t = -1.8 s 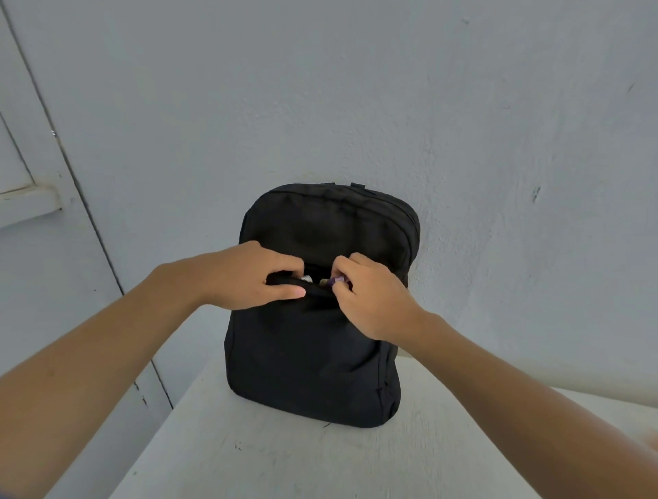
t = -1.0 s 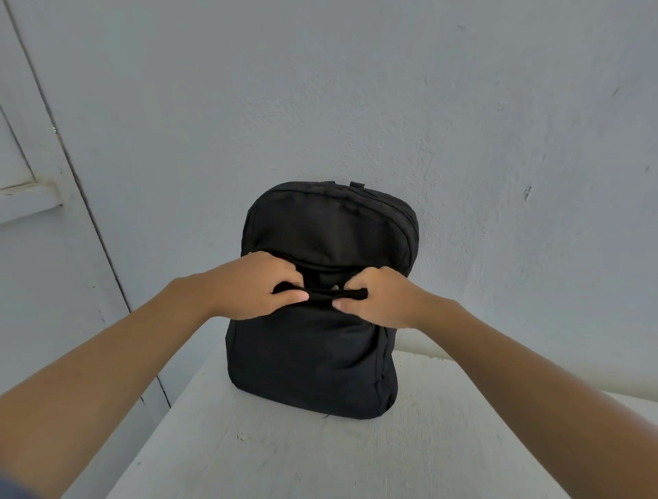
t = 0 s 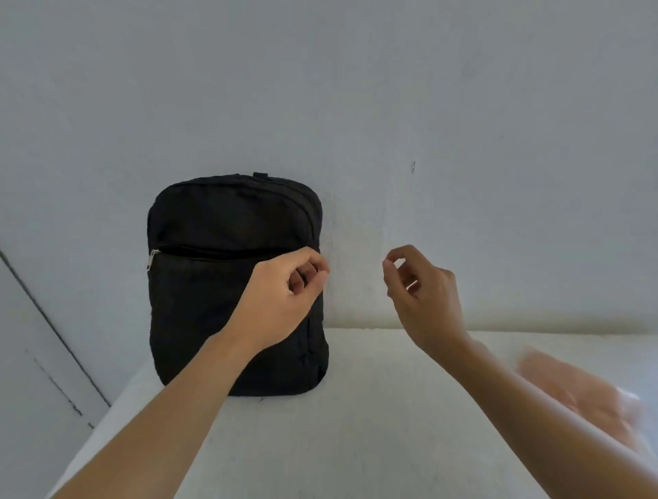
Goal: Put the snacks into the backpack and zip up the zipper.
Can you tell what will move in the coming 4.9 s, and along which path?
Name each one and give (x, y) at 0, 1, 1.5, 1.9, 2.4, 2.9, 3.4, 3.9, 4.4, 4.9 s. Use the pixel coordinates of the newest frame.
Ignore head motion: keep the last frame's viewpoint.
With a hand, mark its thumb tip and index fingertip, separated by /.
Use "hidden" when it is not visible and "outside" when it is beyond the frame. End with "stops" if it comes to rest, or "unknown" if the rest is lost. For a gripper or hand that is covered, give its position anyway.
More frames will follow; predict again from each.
translucent peach snack pouch: (582, 396) (603, 402) (580, 392) (528, 387) (504, 372) (485, 380) (506, 376) (494, 384) (500, 380) (422, 265)
left hand: (324, 275)/(329, 278) (539, 398)/(509, 369) (488, 351)/(495, 367) (433, 361)/(451, 373) (445, 345)/(441, 344) (421, 346)/(422, 365) (451, 353)/(439, 340) (461, 378)/(434, 392) (455, 366)/(441, 369) (334, 225)/(332, 238)
right hand: (387, 264)/(386, 271) (599, 396)/(629, 397) (552, 371)/(561, 356) (502, 347)/(487, 363) (486, 339)/(473, 340) (472, 339)/(473, 358) (486, 339)/(484, 341) (479, 348)/(465, 341) (460, 376)/(454, 351) (347, 307)/(355, 236)

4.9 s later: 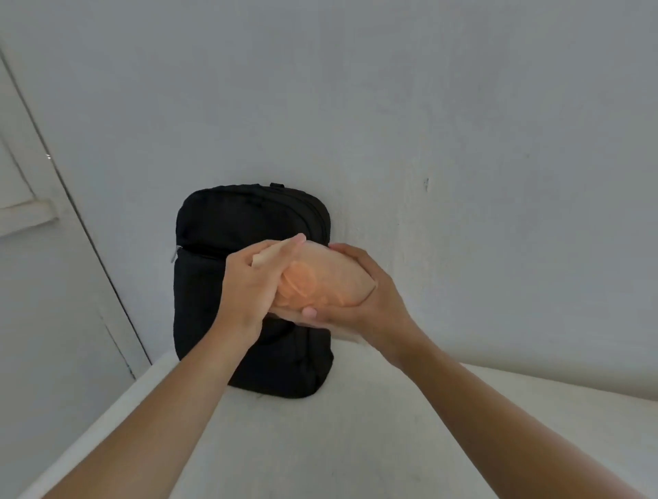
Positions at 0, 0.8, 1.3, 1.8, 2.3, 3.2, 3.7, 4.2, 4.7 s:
black backpack: (252, 291) (252, 291) (243, 291) (240, 291) (241, 291) (241, 293) (242, 292) (239, 290) (247, 295)
translucent peach snack pouch: (317, 283) (234, 224) (232, 242) (240, 259) (252, 253) (250, 264) (246, 270) (232, 259) (233, 261)
left hand: (303, 237)/(306, 249) (221, 237)/(225, 218) (223, 260)/(220, 247) (218, 273)/(215, 266) (262, 268)/(267, 245) (257, 276)/(276, 260) (255, 277)/(272, 273) (217, 273)/(238, 255) (238, 282)/(247, 277)
right hand: (303, 317)/(328, 249) (228, 243)/(239, 200) (217, 257)/(237, 224) (241, 275)/(241, 242) (253, 272)/(253, 234) (266, 266)/(258, 269) (257, 264)/(273, 278) (235, 251)/(253, 260) (232, 274)/(260, 278)

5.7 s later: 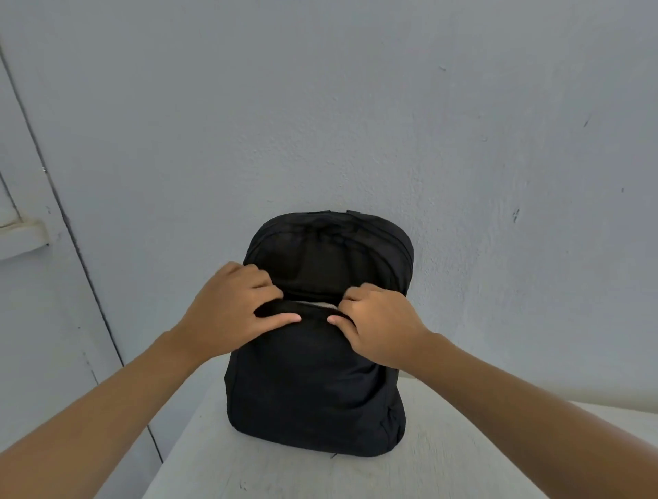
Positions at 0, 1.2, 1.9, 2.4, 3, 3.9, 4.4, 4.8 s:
left hand: (294, 314)/(278, 300) (256, 269)/(261, 287) (252, 267)/(254, 288) (338, 311)/(333, 303) (340, 308)/(331, 311) (323, 308)/(318, 304) (297, 309)/(300, 299) (289, 301)/(290, 291)
right hand: (328, 312)/(341, 314) (252, 275)/(253, 280) (346, 298)/(356, 307) (338, 287)/(345, 301) (349, 299)/(362, 320) (337, 286)/(354, 306) (354, 293)/(365, 319) (320, 280)/(332, 300)

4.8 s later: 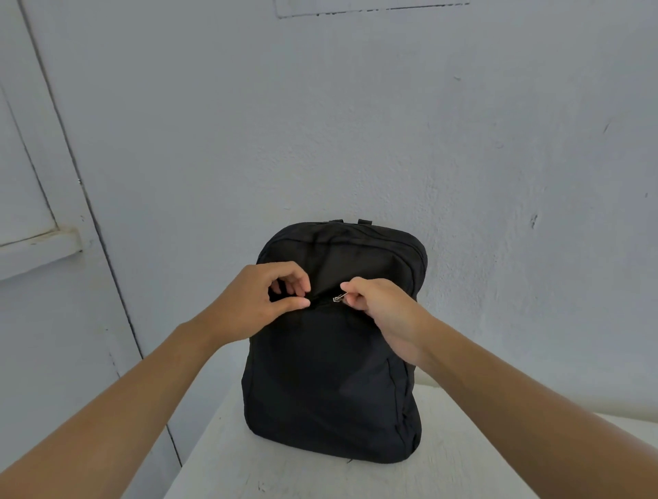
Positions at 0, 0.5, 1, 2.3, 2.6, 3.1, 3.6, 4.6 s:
black backpack: (334, 341) (334, 341) (334, 340) (382, 337) (446, 345) (445, 353) (446, 346) (443, 341)
left hand: (307, 305)/(308, 296) (305, 284)/(314, 284) (310, 308)/(314, 301) (326, 277)/(320, 273) (405, 287)/(374, 279) (411, 243)/(421, 234) (361, 287)/(355, 277) (361, 389)/(345, 377)
right hand: (337, 285)/(350, 305) (329, 304)/(345, 309) (358, 296)/(375, 311) (445, 267)/(435, 264) (520, 278)/(513, 276) (513, 254)/(505, 247) (570, 317)/(547, 310) (538, 411)/(516, 414)

